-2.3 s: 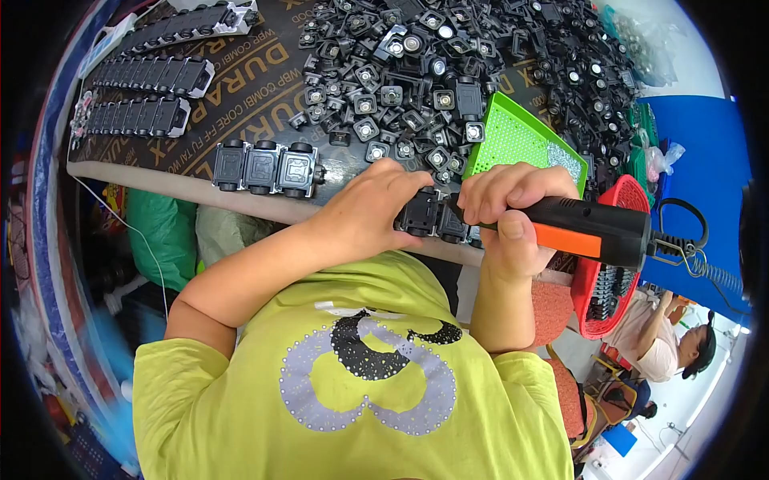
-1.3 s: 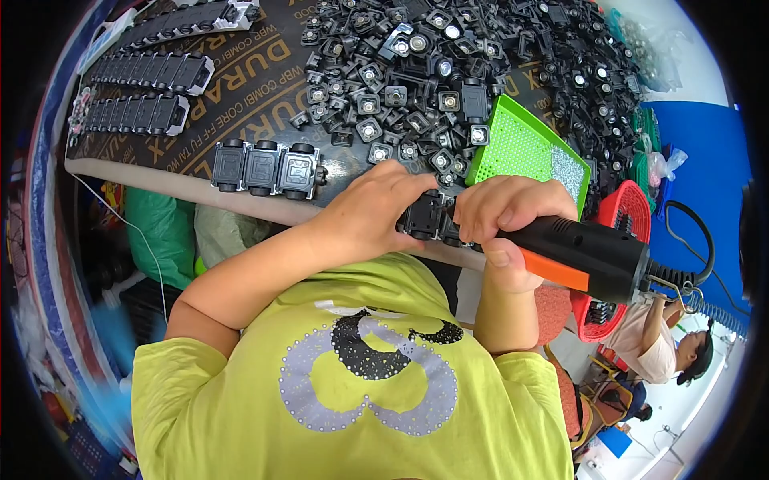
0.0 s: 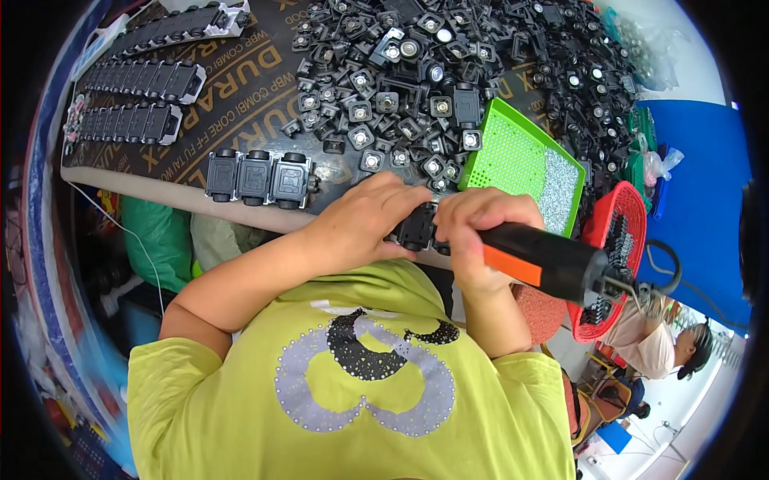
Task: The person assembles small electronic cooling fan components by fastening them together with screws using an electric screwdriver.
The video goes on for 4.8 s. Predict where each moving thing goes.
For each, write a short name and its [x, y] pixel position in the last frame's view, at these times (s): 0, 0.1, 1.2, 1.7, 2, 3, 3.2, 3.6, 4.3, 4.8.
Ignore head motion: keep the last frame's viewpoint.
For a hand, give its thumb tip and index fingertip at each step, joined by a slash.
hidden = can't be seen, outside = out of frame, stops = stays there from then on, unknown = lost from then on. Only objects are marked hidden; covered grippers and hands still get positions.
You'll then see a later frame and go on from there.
black and orange electric screwdriver: [529, 256] [531, 252] [589, 196] [556, 254] [537, 248] [584, 185] [576, 179] [572, 178] [567, 280] [559, 284]
right hand: [446, 224]/[482, 218] [457, 249]/[494, 222] [581, 165]/[582, 168] [456, 243]/[505, 221] [440, 241]/[485, 217] [553, 145]/[568, 156] [540, 141]/[556, 151] [541, 141]/[556, 150] [533, 294]/[540, 251] [497, 294]/[516, 255]

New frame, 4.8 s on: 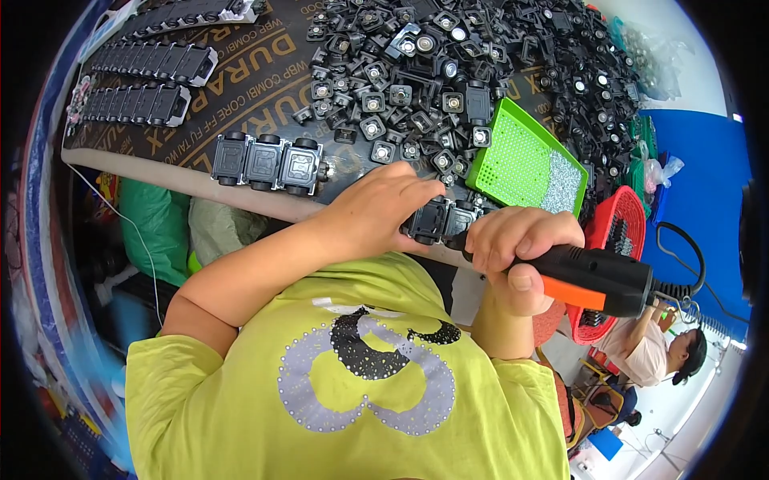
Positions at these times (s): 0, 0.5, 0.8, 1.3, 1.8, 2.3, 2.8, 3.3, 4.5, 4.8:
black and orange electric screwdriver: [571, 272] [575, 260] [591, 267] [592, 291] [573, 278] [544, 298] [528, 295] [602, 186] [571, 255] [549, 268]
left hand: [421, 245]/[442, 191] [417, 250]/[443, 189] [424, 242]/[440, 213] [433, 246]/[433, 231] [419, 254]/[444, 188] [421, 250]/[443, 191] [414, 251]/[446, 197] [423, 255]/[443, 194] stops
right hand: [512, 281]/[528, 245] [549, 263]/[548, 234] [576, 282]/[578, 243] [567, 308]/[576, 264] [502, 266]/[539, 247] [455, 294]/[494, 268] [448, 269]/[482, 257] [580, 150]/[594, 158] [525, 256]/[539, 226] [469, 268]/[499, 237]

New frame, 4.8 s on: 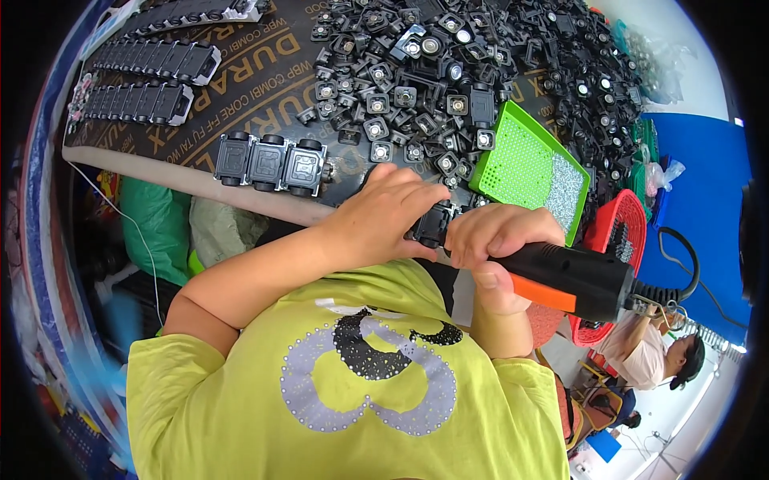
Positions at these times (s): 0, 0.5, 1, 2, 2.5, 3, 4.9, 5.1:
black and orange electric screwdriver: [553, 274] [522, 301] [578, 259] [563, 253] [553, 254] [513, 241] [559, 300] [559, 300]
single black and white fan component: [433, 224] [433, 224] [433, 224] [418, 234] [415, 215] [424, 222] [451, 213] [443, 201]
left hand: [428, 253]/[445, 194] [422, 251]/[447, 197] [424, 253]/[447, 188] [405, 251]/[448, 220] [404, 244]/[403, 212] [405, 239]/[437, 195] [432, 223]/[506, 207] [412, 226]/[466, 164]
right hand: [474, 272]/[503, 242] [435, 258]/[473, 248] [550, 296]/[559, 238] [553, 280]/[565, 250] [554, 288]/[569, 264] [591, 329]/[540, 259] [468, 224]/[454, 178] [477, 228]/[462, 180]

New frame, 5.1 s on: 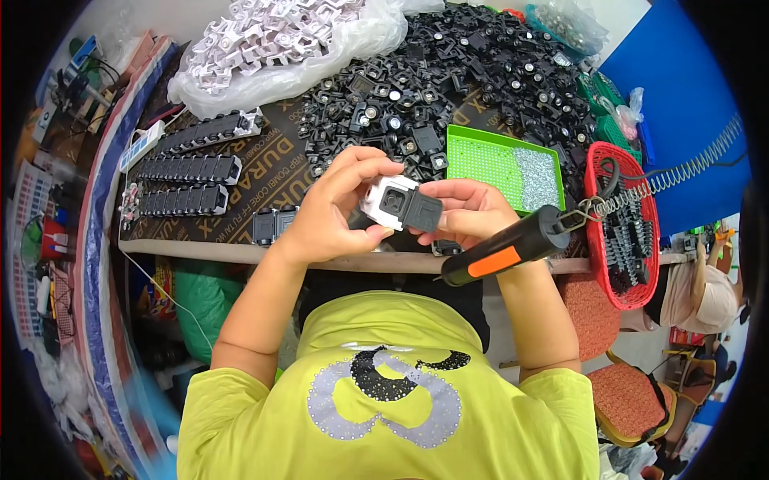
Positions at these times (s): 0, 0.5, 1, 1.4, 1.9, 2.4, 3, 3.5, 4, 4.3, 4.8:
black and orange electric screwdriver: [505, 247] [505, 247] [505, 247] [505, 247] [505, 247] [505, 247] [505, 247] [572, 245] [568, 206] [562, 149] [532, 145]
single black and white fan component: [400, 205] [387, 221] [420, 235] [420, 237] [320, 311] [304, 299] hidden hidden hidden hidden hidden
row of black and white fan components: [452, 245] [452, 245] [452, 245] [469, 231] [335, 290] [307, 287] hidden hidden hidden hidden hidden
row of black and white fan components: [280, 227] [280, 227] [280, 227] [280, 227] [280, 227] [280, 227] [293, 227] [387, 231] [401, 225] stops
left hand: [386, 232]/[399, 172] [390, 237]/[397, 196] [413, 263]/[410, 234] [436, 262]/[456, 214] [338, 330]/[335, 285] [304, 315]/[299, 283] [303, 259]/[302, 207] [396, 261]/[406, 229] [411, 254]/[425, 229] [410, 252]/[427, 231] [417, 260]/[421, 233]
right hand: [438, 218]/[417, 191] [494, 222]/[482, 209] [535, 250]/[533, 211] [503, 246]/[513, 223] [446, 251]/[408, 259] [329, 294]/[311, 285] [471, 182]/[467, 170] [599, 280]/[563, 212] [552, 210]/[547, 186] [553, 134]/[549, 126] [481, 140]/[499, 136]

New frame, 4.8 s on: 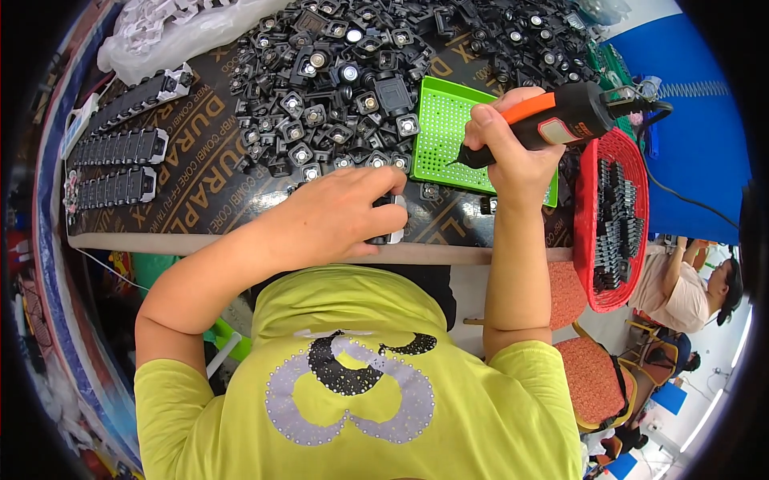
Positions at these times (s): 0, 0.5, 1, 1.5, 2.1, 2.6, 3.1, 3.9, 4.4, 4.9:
black and orange electric screwdriver: [538, 124] [537, 127] [569, 144] [544, 196] [512, 203] [572, 157] [539, 148] [553, 195] [521, 205] [560, 153]
left hand: [374, 251]/[379, 222] [368, 257]/[377, 223] [373, 255]/[382, 224] [373, 255]/[384, 224] [372, 241]/[383, 223] [382, 243]/[392, 221] [381, 233]/[394, 217] [382, 234]/[396, 220] [387, 234]/[394, 220] [380, 230]/[397, 215]
right hand: [472, 109]/[498, 107] [471, 112]/[491, 113] [516, 111]/[539, 111] [422, 187]/[466, 168] [391, 197]/[422, 182] [496, 113]/[530, 113] [460, 121]/[487, 121] [433, 173]/[476, 154] [385, 186]/[416, 172] [467, 112]/[503, 106]

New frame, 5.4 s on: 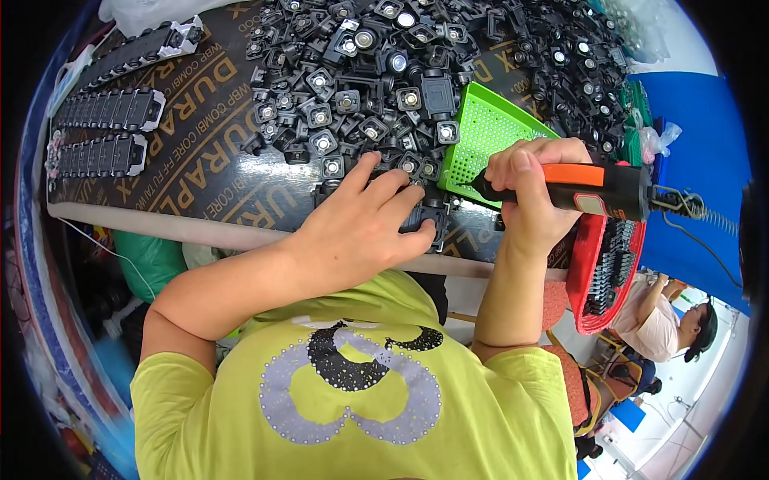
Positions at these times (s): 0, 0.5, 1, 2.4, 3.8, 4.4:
black and orange electric screwdriver: [567, 188] [602, 262] [546, 292] [607, 257] [604, 302] [571, 196]
row of black and white fan components: [387, 216] [387, 216] [387, 216] [387, 216] [387, 216] [397, 230]
left hand: [402, 238]/[419, 226] [399, 243]/[419, 223] [404, 246]/[421, 223] [402, 253]/[423, 225] [399, 244]/[425, 224] [410, 258]/[437, 204]
right hand: [517, 149]/[536, 152] [560, 256]/[591, 237] [452, 270]/[490, 264] [576, 234]/[602, 225] [578, 325]/[585, 277] [508, 163]/[544, 166]

